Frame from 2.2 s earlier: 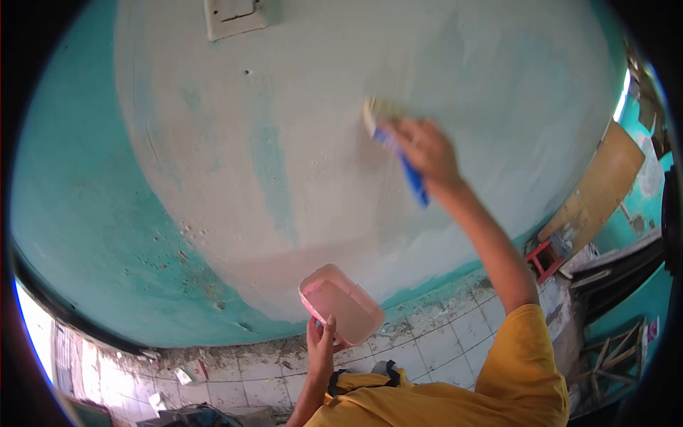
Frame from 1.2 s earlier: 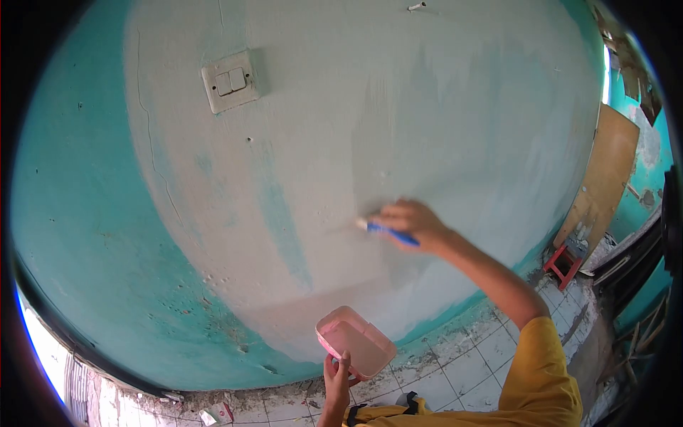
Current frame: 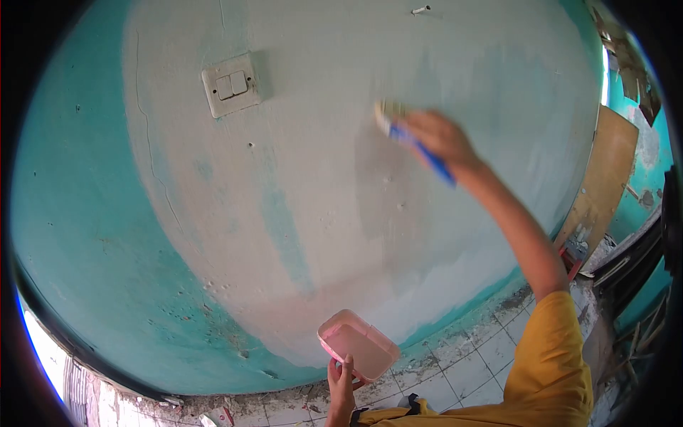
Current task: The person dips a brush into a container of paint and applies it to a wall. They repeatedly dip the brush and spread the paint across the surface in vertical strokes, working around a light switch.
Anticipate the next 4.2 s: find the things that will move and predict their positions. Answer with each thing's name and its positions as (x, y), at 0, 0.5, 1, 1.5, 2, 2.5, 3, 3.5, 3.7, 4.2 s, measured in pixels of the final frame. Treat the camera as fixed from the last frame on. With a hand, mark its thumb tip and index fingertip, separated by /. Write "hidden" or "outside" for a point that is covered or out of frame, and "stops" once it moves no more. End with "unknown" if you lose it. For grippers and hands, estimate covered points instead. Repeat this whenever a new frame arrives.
blue-handled paintbrush: (410, 140) (421, 56) (394, 234) (383, 141) (384, 233) (385, 300) (389, 249) (397, 242) (398, 249) (404, 237)
right hand: (407, 141)/(397, 121) (409, 58)/(404, 50) (395, 231)/(382, 226) (385, 138)/(372, 118) (381, 233)/(369, 219) (385, 297)/(375, 287) (390, 247)/(382, 233) (393, 244)/(384, 232) (401, 247)/(391, 233) (400, 233)/(393, 219)

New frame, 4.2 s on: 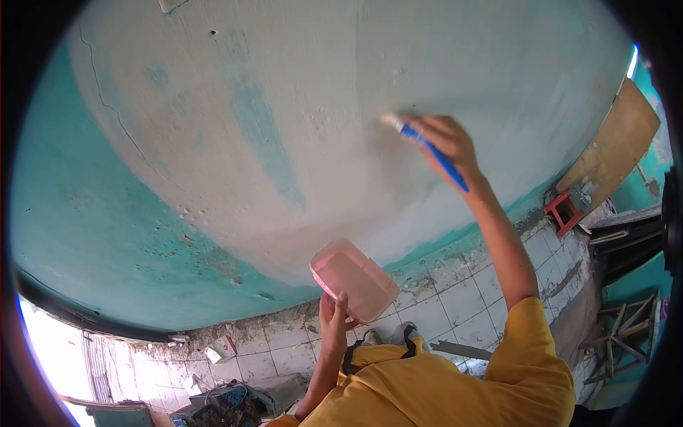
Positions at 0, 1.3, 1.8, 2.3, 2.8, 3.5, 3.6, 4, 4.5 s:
blue-handled paintbrush: (422, 143) (395, 186) (383, 227) (384, 200) (396, 167) (395, 136) (384, 163) (376, 187) (380, 234)
right hand: (416, 138)/(409, 119) (394, 183)/(385, 169) (383, 229)/(374, 216) (383, 195)/(375, 181) (391, 166)/(382, 147) (391, 129)/(382, 107) (381, 160)/(375, 140) (374, 186)/(366, 172) (379, 234)/(370, 223)

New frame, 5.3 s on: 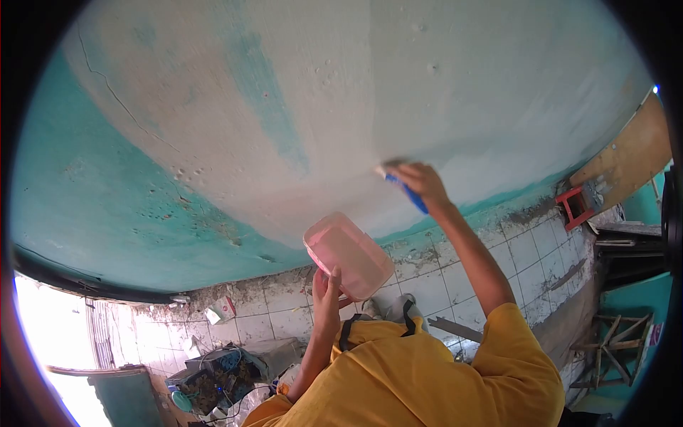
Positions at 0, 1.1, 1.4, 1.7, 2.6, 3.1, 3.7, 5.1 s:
blue-handled paintbrush: (401, 185) (405, 198) (420, 169) (407, 192) (405, 195) (399, 203) (386, 200) (433, 224)
pink plastic paint container: hidden (349, 260) (351, 260) (351, 258) (346, 261) (345, 260) (346, 257) (372, 245)
right hand: (400, 182)/(394, 172) (402, 196)/(398, 183) (416, 163)/(414, 149) (406, 190)/(402, 174) (405, 195)/(400, 183) (398, 202)/(392, 189) (386, 194)/(379, 180) (410, 221)/(409, 207)

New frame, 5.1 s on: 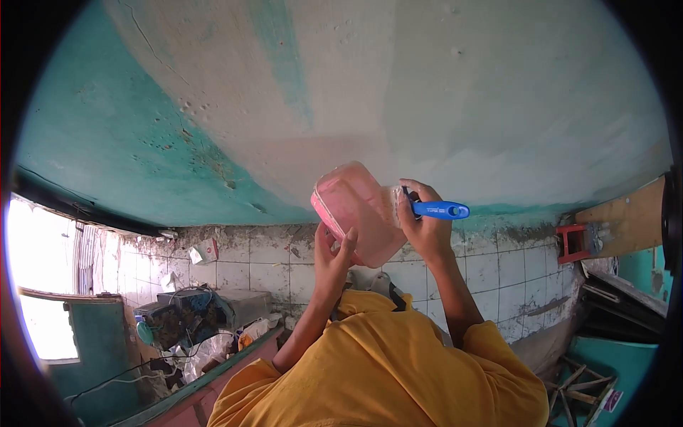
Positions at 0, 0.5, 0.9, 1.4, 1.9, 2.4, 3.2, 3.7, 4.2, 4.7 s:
blue-handled paintbrush: (424, 208) (446, 180) (479, 38) (367, 87) outside hidden hidden outside outside hidden
pink plastic paint container: (357, 213) (367, 219) (349, 210) (323, 208) (317, 205) (315, 202) (326, 200) (331, 203) stops
left hand: (351, 230)/(333, 215) (359, 238)/(341, 223) (336, 230)/(324, 216) (306, 228)/(303, 215) (300, 222)/(298, 211) (297, 220)/(295, 208) (308, 215)/(308, 207) (310, 217)/(312, 209) (312, 220)/(315, 211) (313, 221)/(315, 213)
right hand: (401, 199)/(403, 185) (430, 169)/(429, 158) (448, 31)/(450, 3) (372, 88)/(354, 69) outside unknown

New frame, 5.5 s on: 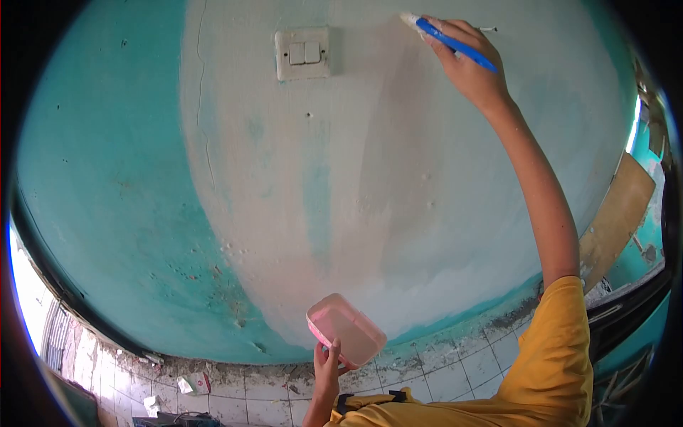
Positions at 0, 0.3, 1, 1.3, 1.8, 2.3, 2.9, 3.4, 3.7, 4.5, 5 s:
blue-handled paintbrush: (443, 38) (381, 222) (374, 252) (379, 254) (368, 289) (382, 240) (422, 84) (376, 223) (432, 19) (396, 95) (371, 269)
pink plastic paint container: (346, 330) (339, 332) (329, 337) (324, 337) (326, 337) (324, 336) (326, 334) (327, 336) (326, 336) (329, 334) (320, 337)
left hand: (335, 341)/(329, 339) (328, 343)/(324, 340) (318, 345)/(315, 344) (312, 345)/(310, 344) (314, 344)/(312, 343) (311, 343)/(311, 341) (311, 342)/(311, 339) (313, 344)/(311, 343) (313, 343)/(313, 341) (317, 342)/(315, 341) (307, 345)/(306, 343)
right hand: (429, 46)/(424, 31) (389, 219)/(373, 201) (377, 251)/(367, 235) (379, 255)/(369, 242) (371, 286)/(364, 274) (387, 237)/(379, 222) (405, 95)/(402, 84) (376, 224)/(363, 214) (419, 30)/(415, 16) (395, 97)/(385, 77) (373, 269)/(362, 255)

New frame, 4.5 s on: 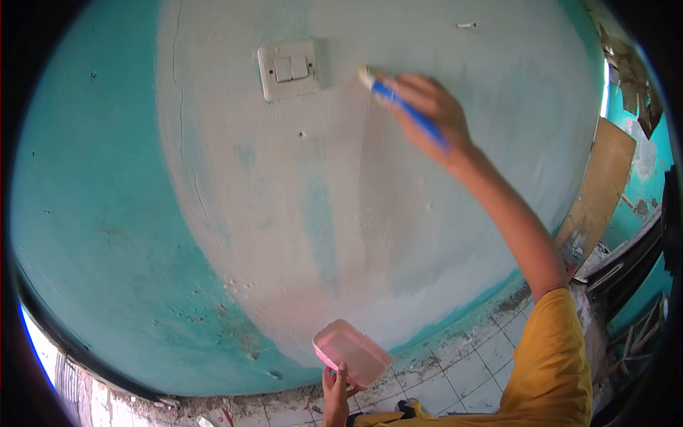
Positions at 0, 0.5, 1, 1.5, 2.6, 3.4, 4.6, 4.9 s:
blue-handled paintbrush: (397, 101) (384, 281) (383, 302) (395, 254) (387, 354) (424, 332) (395, 283) (390, 297)
pink plastic paint container: (352, 353) (343, 358) (345, 358) (349, 357) (351, 356) (362, 353) (307, 349) (309, 350)
left hand: (343, 364)/(339, 363) (333, 369)/(329, 366) (334, 368)/(331, 365) (338, 367)/(335, 364) (356, 371)/(336, 365) (362, 365)/(344, 365) (295, 358)/(290, 355) (296, 359)/(291, 357)
right hand: (396, 103)/(385, 83) (386, 280)/(373, 269) (388, 297)/(376, 286) (396, 251)/(388, 237) (376, 355)/(376, 343) (425, 322)/(418, 317) (395, 270)/(403, 268) (396, 288)/(400, 285)

